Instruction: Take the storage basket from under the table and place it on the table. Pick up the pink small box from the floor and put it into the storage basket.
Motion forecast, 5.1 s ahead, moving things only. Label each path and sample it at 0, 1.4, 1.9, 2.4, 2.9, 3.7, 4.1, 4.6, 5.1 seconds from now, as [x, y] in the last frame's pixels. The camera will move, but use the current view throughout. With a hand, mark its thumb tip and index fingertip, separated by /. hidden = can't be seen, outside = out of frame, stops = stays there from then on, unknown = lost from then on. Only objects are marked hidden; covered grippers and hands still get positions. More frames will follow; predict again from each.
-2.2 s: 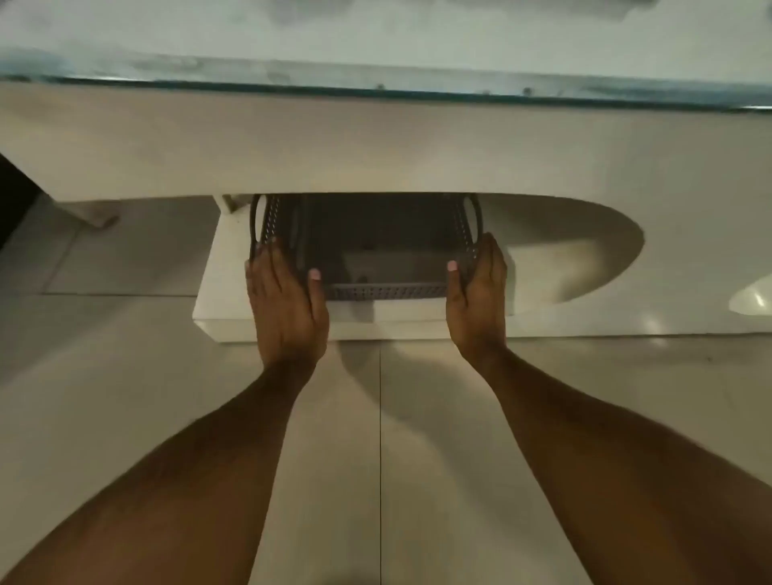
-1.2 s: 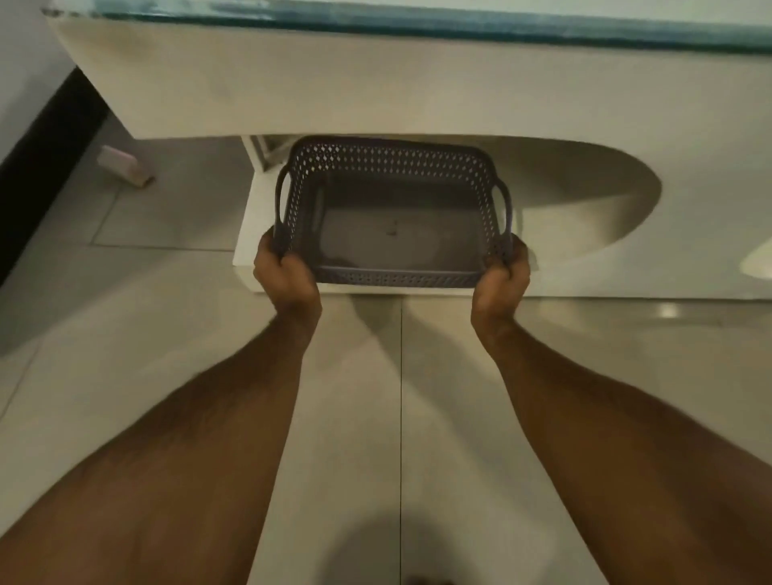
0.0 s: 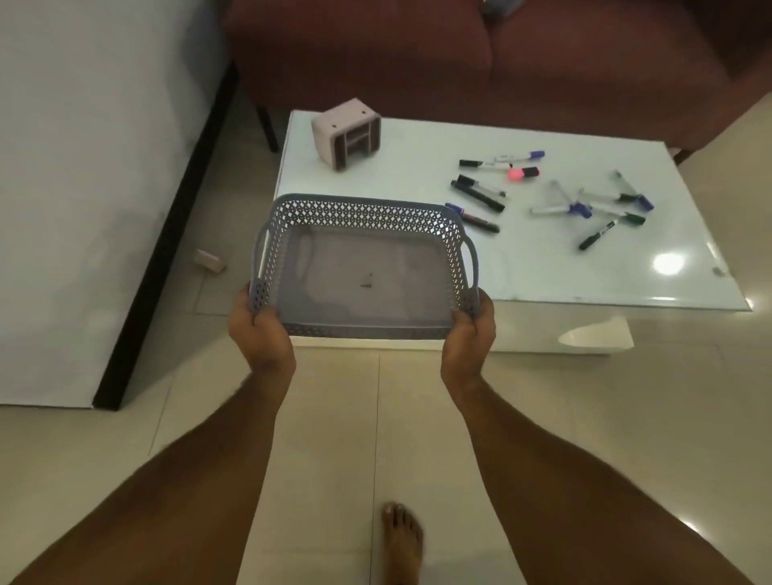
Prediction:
gray perforated storage basket: [365, 268] [406, 240] stops
small pink lidded box: [209, 261] [209, 261] [209, 261] [209, 261] [208, 257] [192, 121] [273, 115] [336, 176] [334, 179]
left hand: [277, 312]/[270, 282] [227, 179]/[207, 154] [126, 181]/[102, 154] [176, 231]/[161, 221] [201, 251]/[203, 258] [169, 116]/[180, 124] [249, 97]/[252, 106] [319, 165]/[315, 162] [335, 166]/[313, 163]
right hand: [456, 311]/[464, 288] [363, 187]/[393, 165] [191, 176]/[213, 148] [199, 230]/[217, 215] [209, 257]/[211, 263] [193, 109]/[204, 104] [284, 103]/[295, 101] [352, 178]/[351, 174] [349, 176]/[348, 176]

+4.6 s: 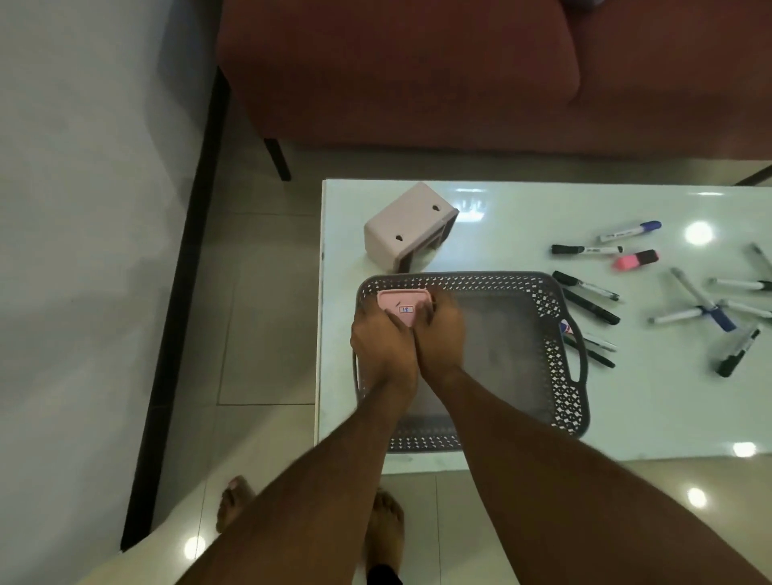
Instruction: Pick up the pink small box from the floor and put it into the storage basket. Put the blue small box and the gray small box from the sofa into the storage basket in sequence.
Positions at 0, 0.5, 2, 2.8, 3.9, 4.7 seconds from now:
small blue box with pale lid: outside outside outside outside outside [395, 127]
left hand: [386, 308]/[376, 296] [407, 304]/[372, 294] [287, 6]/outside outside outside [354, 74]/[352, 123]
right hand: [425, 309]/[421, 297] [421, 306]/[417, 300] [338, 18]/outside outside outside [433, 87]/[429, 122]

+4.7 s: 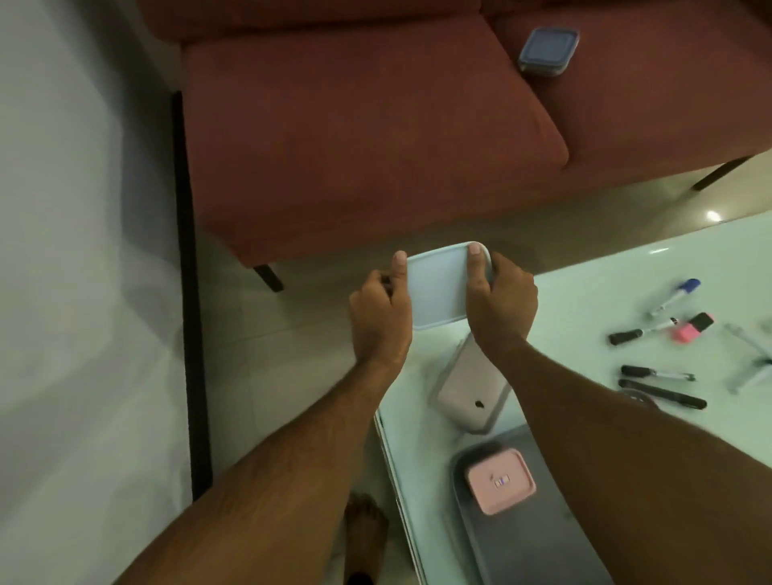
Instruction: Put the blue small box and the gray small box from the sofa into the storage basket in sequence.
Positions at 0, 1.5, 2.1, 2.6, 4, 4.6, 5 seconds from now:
small blue box with pale lid: [443, 285] [540, 536] [534, 560] stops
left hand: [396, 254]/[400, 297] [542, 565]/[489, 518] outside/[483, 540] [308, 424]/[185, 280] outside outside [544, 18]/[529, 11]
right hand: [483, 245]/[476, 269] [564, 513]/[562, 497] [571, 550]/[588, 504] [531, 351]/[583, 239] outside outside [562, 27]/[576, 33]

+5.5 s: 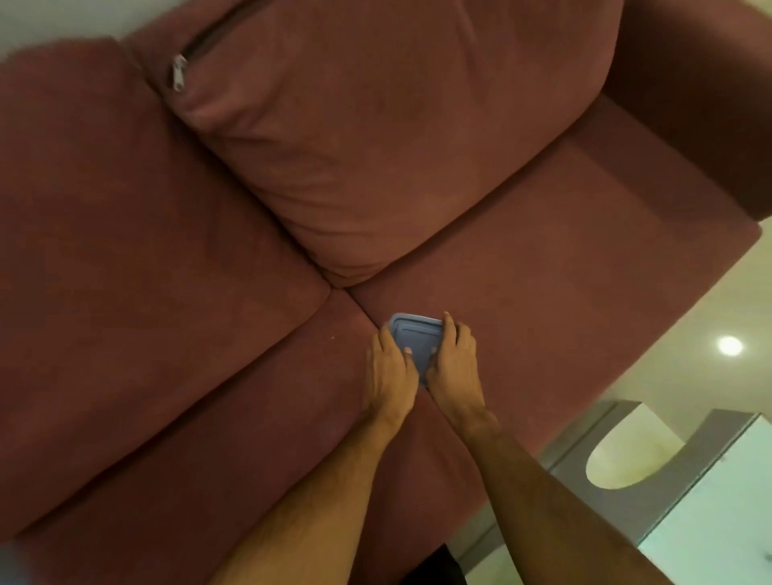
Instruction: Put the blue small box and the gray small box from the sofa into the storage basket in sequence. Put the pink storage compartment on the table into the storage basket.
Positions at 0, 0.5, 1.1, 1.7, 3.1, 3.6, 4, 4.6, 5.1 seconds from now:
small gray square lidded box: [416, 344] [253, 423] outside outside outside outside outside outside outside
left hand: [406, 347]/[385, 325] [209, 465]/[176, 417] outside outside outside outside outside outside outside
right hand: [437, 355]/[450, 317] [268, 450]/[295, 391] outside outside outside outside outside outside outside

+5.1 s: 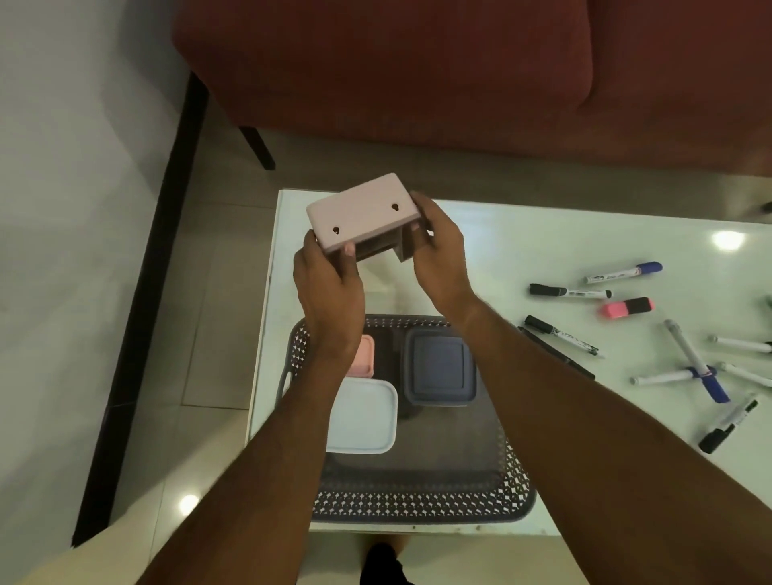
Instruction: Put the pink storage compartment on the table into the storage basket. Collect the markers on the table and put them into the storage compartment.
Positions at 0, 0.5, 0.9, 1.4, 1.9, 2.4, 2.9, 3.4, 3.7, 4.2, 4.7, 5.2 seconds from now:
pink divided storage organizer: [364, 221] [420, 255] [458, 384] [461, 478] [450, 453] [449, 450] [453, 457] stops
pair of blue-capped and green markers: [560, 413] [560, 413] [560, 413] [560, 413] [560, 413] [560, 413] [560, 413] [560, 413] [560, 413] [550, 393] [544, 382] [530, 374]
left hand: [352, 242]/[325, 226] [377, 254]/[367, 248] [400, 363]/[406, 355] [424, 457]/[416, 457] [406, 465]/[396, 440] [410, 465]/[399, 441] [408, 467]/[398, 457] [556, 442]/[544, 426] [608, 415]/[593, 399] [557, 403]/[531, 389] [558, 400]/[524, 387] [545, 381]/[513, 381]
right hand: [415, 224]/[412, 199] [487, 248]/[484, 222] [540, 380]/[512, 361] [527, 465]/[506, 455] [493, 443]/[496, 425] [485, 445]/[492, 426] [497, 451]/[499, 430] [640, 424]/[627, 408] [653, 375]/[642, 366] [592, 343]/[586, 337] [605, 367]/[595, 344] [561, 359]/[567, 346]

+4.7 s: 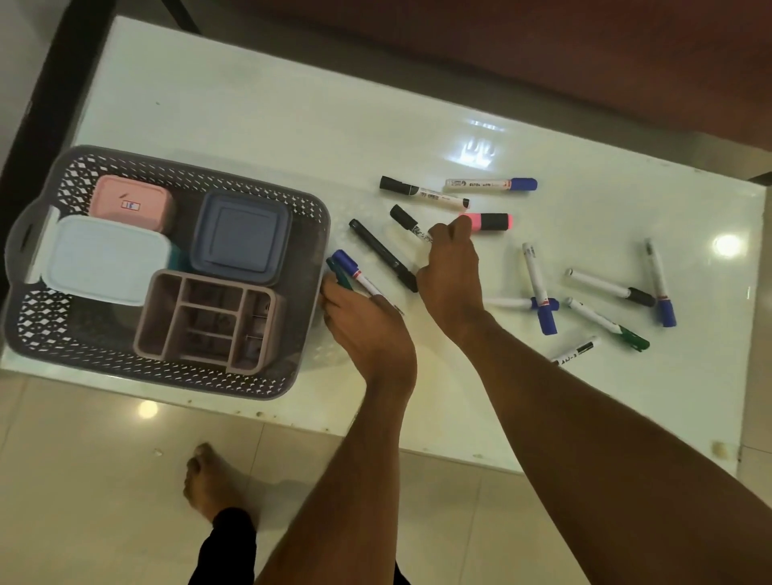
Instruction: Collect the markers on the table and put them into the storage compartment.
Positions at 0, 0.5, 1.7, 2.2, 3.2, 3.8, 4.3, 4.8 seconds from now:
pair of blue-capped and green markers: [355, 276] [350, 269] [107, 230] [129, 266] [157, 271] [162, 284] stops
pair of black-capped markers: [398, 244] [381, 241] [273, 249] [262, 291] stops
black and white marker: [574, 352] [574, 352] [574, 352] [574, 352] [574, 352] [574, 352] [565, 353] [555, 353]
left hand: [369, 299]/[333, 278] [364, 280]/[333, 275] [111, 247]/[97, 215] [135, 293]/[124, 252] [167, 288]/[139, 246] [256, 224]/[234, 185] [507, 300]/[514, 282] [506, 318]/[504, 306]
right hand: [436, 277]/[431, 250] [389, 260]/[402, 249] [252, 257]/[262, 239] [240, 292]/[256, 280] [240, 299]/[260, 270] [361, 272]/[390, 250] [581, 349]/[604, 329] [558, 357]/[590, 347]

